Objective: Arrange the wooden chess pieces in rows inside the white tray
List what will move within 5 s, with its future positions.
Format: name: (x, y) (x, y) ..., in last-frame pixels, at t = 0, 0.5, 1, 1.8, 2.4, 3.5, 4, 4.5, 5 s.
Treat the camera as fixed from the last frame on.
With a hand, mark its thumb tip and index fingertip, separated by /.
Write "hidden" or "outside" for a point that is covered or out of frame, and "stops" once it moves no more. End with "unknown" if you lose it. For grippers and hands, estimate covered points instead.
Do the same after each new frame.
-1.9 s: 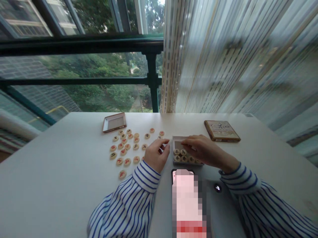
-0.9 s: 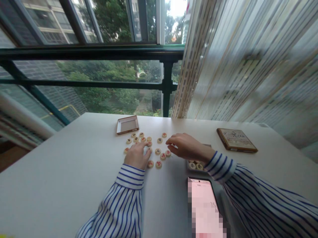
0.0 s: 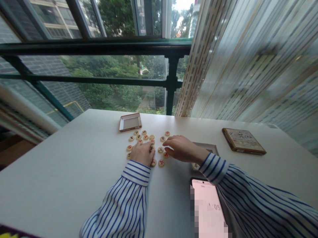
round wooden chess piece with black character: (152, 148) (153, 144) (159, 143) (179, 147) (189, 149) (199, 155) (201, 155) (201, 152) (201, 152)
left hand: (153, 148)/(152, 144) (155, 146)/(154, 140) (161, 145)/(160, 138) (180, 151)/(179, 141) (191, 153)/(191, 142) (199, 159)/(200, 149) (202, 160)/(199, 149) (201, 157)/(196, 150) (199, 154)/(197, 151)
right hand: (167, 148)/(165, 149) (171, 148)/(168, 146) (180, 148)/(176, 146) (197, 153)/(191, 150) (203, 152)/(196, 149) (205, 155)/(202, 156) (205, 155)/(201, 155) (207, 155)/(201, 151) (207, 156)/(198, 149)

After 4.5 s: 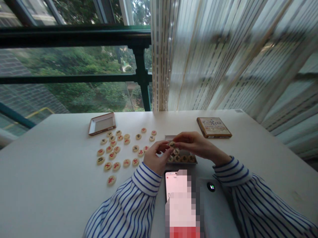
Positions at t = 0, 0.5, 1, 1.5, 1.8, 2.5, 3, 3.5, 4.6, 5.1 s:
round wooden chess piece with black character: (172, 144) (172, 144) (171, 143) (174, 144) (177, 143) (183, 148) (183, 150) stops
left hand: (173, 149)/(169, 143) (170, 146)/(170, 143) (170, 145)/(169, 143) (168, 145)/(168, 143) (164, 148)/(166, 144) (165, 151)/(167, 145) stops
right hand: (176, 146)/(172, 143) (176, 148)/(170, 142) (174, 150)/(170, 144) (176, 149)/(172, 145) (179, 147)/(176, 144) (184, 151)/(183, 150) (184, 151)/(185, 152) (187, 152)/(184, 153) stops

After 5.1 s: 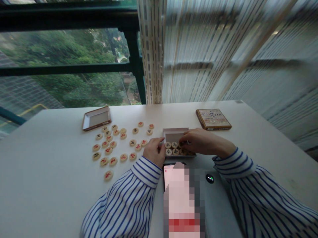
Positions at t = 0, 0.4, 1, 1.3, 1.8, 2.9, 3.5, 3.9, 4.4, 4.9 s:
right hand: (186, 145)/(182, 147) (186, 144)/(183, 144) (190, 139)/(191, 142) (190, 139)/(191, 142) (190, 138)/(190, 139) (186, 134)/(183, 134) (192, 143)/(188, 140) (191, 145)/(187, 142) (192, 144)/(188, 141) (194, 138)/(191, 136)

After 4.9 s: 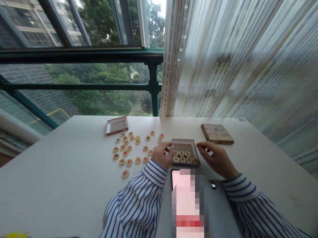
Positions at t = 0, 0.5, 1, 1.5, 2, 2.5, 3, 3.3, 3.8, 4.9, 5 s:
round wooden chess piece with black character: (146, 149) (145, 148) (145, 148) (145, 148) (144, 146) (146, 141) (154, 142) (163, 145) (172, 145) (186, 148) (186, 149)
left hand: (171, 148)/(173, 144) (157, 143)/(158, 139) (145, 147)/(146, 142) (145, 150)/(148, 144) (145, 149)/(147, 142) (145, 144)/(148, 136) (154, 146)/(156, 136) (162, 148)/(165, 139) (172, 149)/(174, 140) (186, 151)/(187, 144) (185, 152)/(187, 145)
right hand: (199, 148)/(196, 146) (181, 141)/(178, 140) (164, 143)/(161, 142) (158, 146)/(155, 145) (159, 146)/(156, 144) (166, 144)/(162, 142) (175, 146)/(171, 143) (182, 147)/(177, 145) (190, 148)/(186, 146) (196, 151)/(193, 150) (195, 151)/(192, 150)

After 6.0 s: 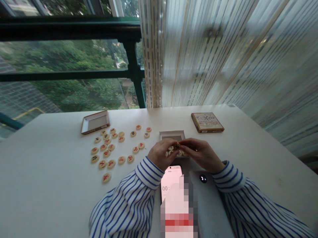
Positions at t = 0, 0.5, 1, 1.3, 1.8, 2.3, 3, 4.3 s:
round wooden chess piece with black character: (177, 145) (176, 145) (176, 145) (177, 145) (177, 145) (178, 145) (183, 144) (183, 146)
left hand: (177, 150)/(178, 143) (176, 147)/(176, 145) (176, 146)/(175, 142) (176, 145)/(176, 144) (176, 145)/(175, 143) (173, 143)/(172, 141) (160, 141)/(160, 138) (161, 144)/(161, 140)

